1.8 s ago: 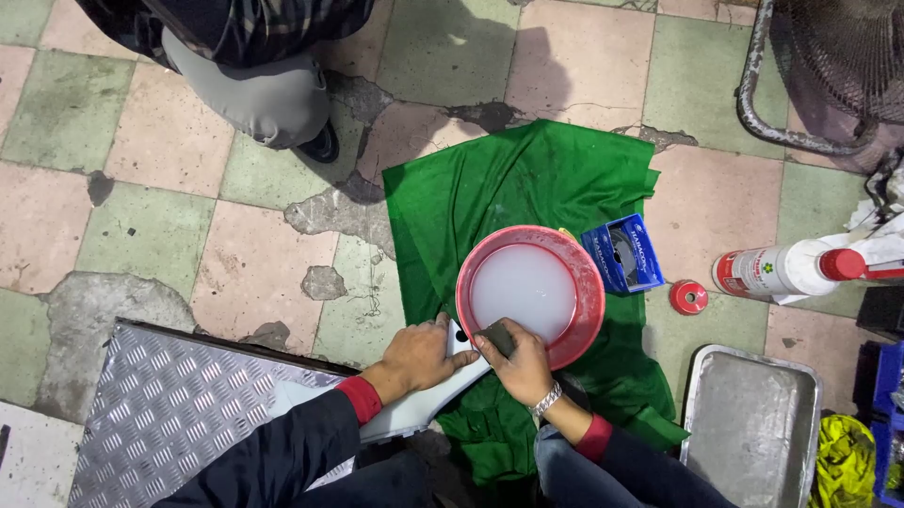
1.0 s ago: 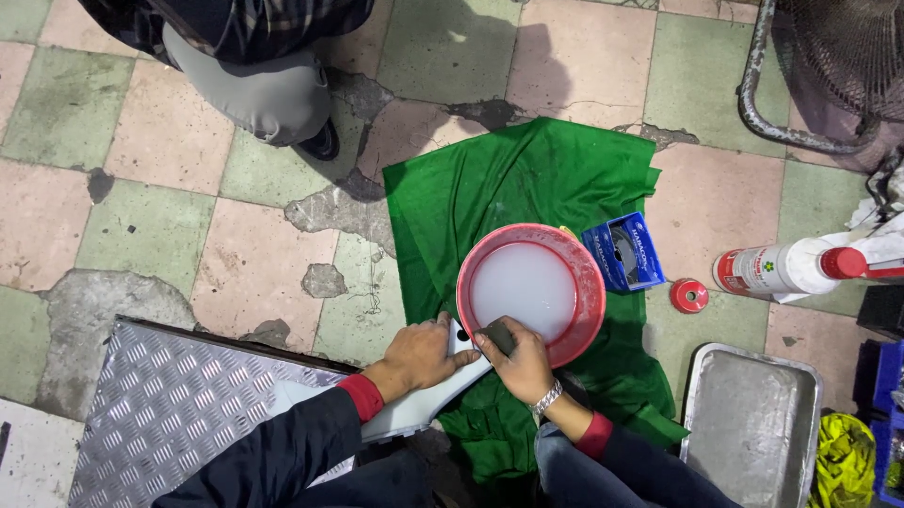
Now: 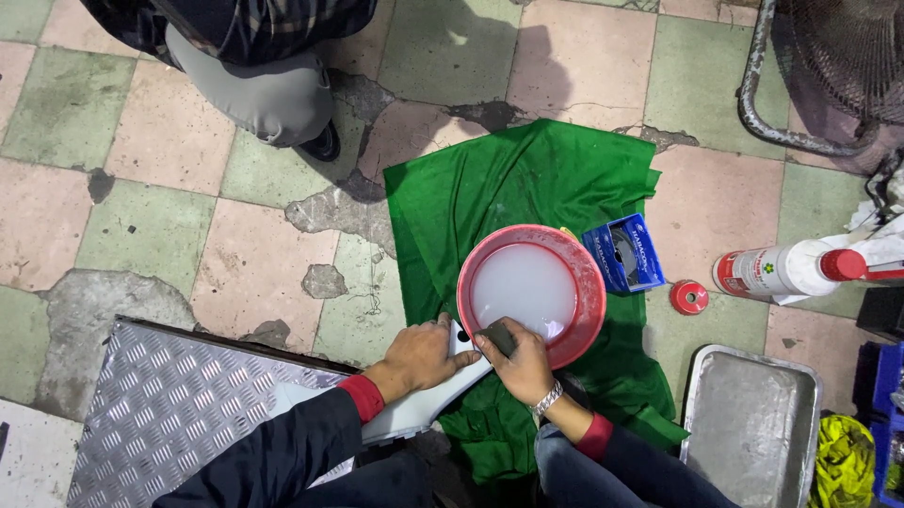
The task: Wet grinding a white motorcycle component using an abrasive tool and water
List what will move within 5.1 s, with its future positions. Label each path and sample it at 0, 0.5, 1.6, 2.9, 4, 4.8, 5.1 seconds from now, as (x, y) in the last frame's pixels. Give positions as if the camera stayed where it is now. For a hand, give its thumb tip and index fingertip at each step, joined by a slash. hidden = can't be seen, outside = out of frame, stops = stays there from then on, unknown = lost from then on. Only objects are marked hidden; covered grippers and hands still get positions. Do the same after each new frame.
white plastic motorcycle panel: (403, 405) (403, 407) (406, 403) (403, 382) (384, 323) (375, 326) (380, 330)
dark folded sandpaper: (497, 337) (498, 338) (519, 320) (516, 316) (523, 313) (534, 302) (535, 298)
left hand: (477, 355)/(441, 322) (477, 356)/(441, 321) (477, 347)/(441, 313) (490, 348)/(455, 313) (490, 340)/(455, 286) (495, 341)/(465, 297) (499, 338)/(469, 295)
right hand: (478, 338)/(488, 343) (479, 339)/(490, 344) (524, 330)/(525, 319) (513, 321)/(518, 315) (517, 320)/(526, 316) (536, 313)/(541, 302) (534, 310)/(540, 295)

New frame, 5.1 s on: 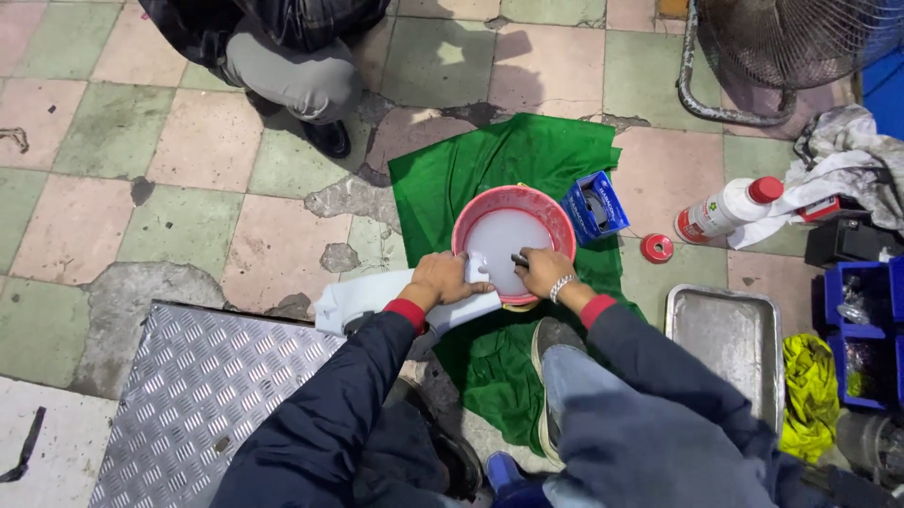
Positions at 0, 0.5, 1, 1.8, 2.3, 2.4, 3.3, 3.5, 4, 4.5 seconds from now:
white plastic motorcycle panel: (390, 292) (384, 286) (389, 294) (404, 296) (399, 305) (395, 307) (397, 319) stops
dark folded sandpaper: (520, 261) (543, 220) (514, 262) (511, 285) (508, 291) (507, 293) (513, 300) (519, 297) (512, 304) (511, 301)
left hand: (492, 286)/(464, 261) (483, 291)/(460, 261) (481, 301)/(468, 272) (492, 297)/(473, 269) (490, 294)/(470, 272) (488, 296)/(469, 272) (486, 306)/(472, 282) stops
right hand: (520, 270)/(524, 260) (562, 221)/(560, 221) (525, 271)/(525, 266) (503, 288)/(513, 282) (495, 297)/(503, 285) (492, 297)/(499, 284) (494, 300)/(507, 295) stops

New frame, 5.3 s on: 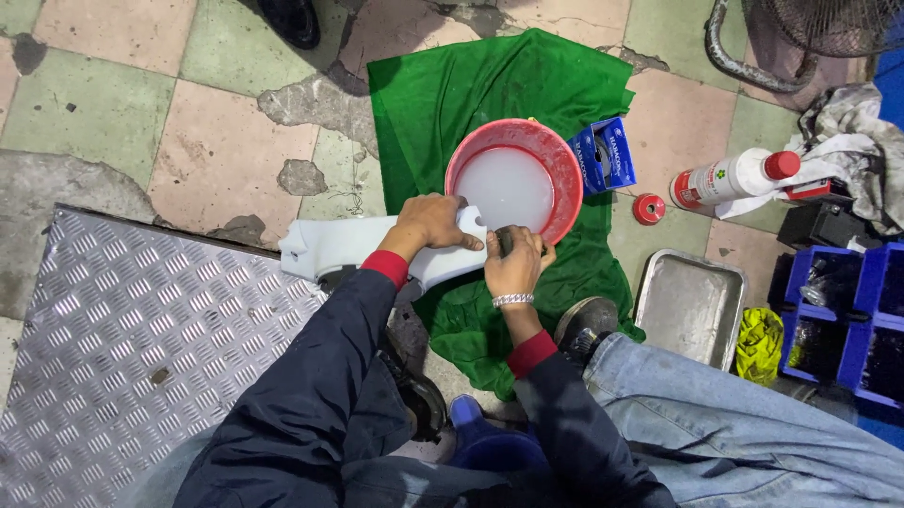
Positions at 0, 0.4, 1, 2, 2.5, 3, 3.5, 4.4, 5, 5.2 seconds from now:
dark folded sandpaper: (503, 241) (503, 246) (509, 245) (510, 251) (510, 241) (521, 222) (519, 207) (509, 247) stops
right hand: (488, 234)/(498, 235) (488, 238)/(498, 238) (487, 236)/(503, 239) (489, 244)/(509, 244) (489, 239)/(509, 236) (504, 222)/(528, 217) (514, 218)/(525, 199) (487, 243)/(504, 236) (487, 245)/(505, 241) (488, 247)/(504, 243)

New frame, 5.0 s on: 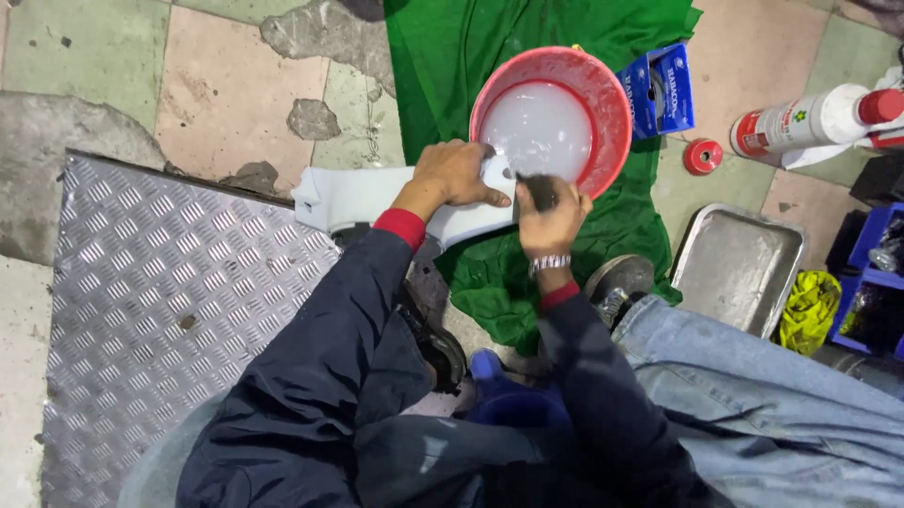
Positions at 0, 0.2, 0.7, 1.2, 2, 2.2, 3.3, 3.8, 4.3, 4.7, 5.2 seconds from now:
dark folded sandpaper: (538, 192) (534, 198) (531, 194) (534, 156) (533, 194) (532, 205) (533, 202) (537, 189) stops
right hand: (514, 191)/(535, 187) (515, 194)/(533, 190) (515, 193)/(532, 188) (522, 164)/(541, 159) (524, 195)/(538, 189) (514, 201)/(528, 194) (515, 196)/(522, 196) (520, 188)/(529, 187) (516, 189)/(529, 188) (517, 186)/(528, 186) (517, 196)/(528, 195)

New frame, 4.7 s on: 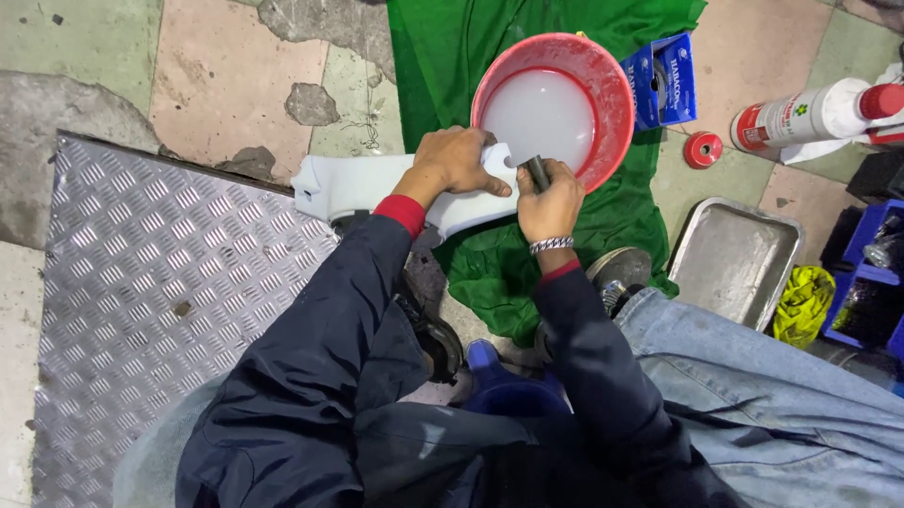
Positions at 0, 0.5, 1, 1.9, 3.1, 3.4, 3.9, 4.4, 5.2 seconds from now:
dark folded sandpaper: (537, 174) (537, 181) (540, 173) (536, 187) (539, 133) (558, 146) (537, 190) (535, 188) (534, 182)
right hand: (520, 174)/(532, 174) (520, 184)/(531, 184) (524, 175)/(536, 171) (520, 185)/(531, 182) (536, 152)/(547, 131) (542, 151)/(564, 136) (520, 184)/(533, 184) (518, 180)/(533, 183) (519, 176)/(533, 182)

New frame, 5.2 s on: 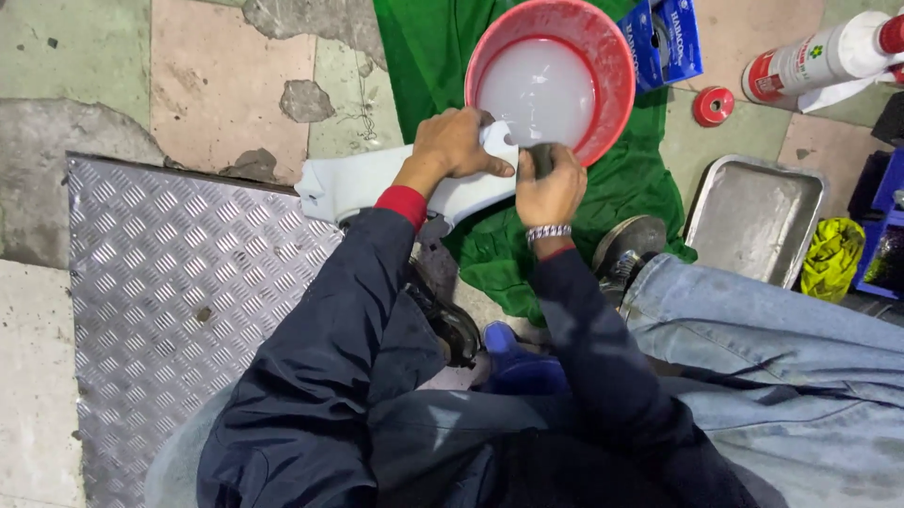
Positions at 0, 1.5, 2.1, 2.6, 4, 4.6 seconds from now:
dark folded sandpaper: (538, 159) (547, 140) (560, 111) (540, 167) (540, 151) (539, 155)
right hand: (522, 154)/(537, 159) (529, 138)/(549, 138) (548, 119)/(562, 112) (525, 161)/(542, 168) (524, 149)/(539, 154) (523, 154)/(538, 156)

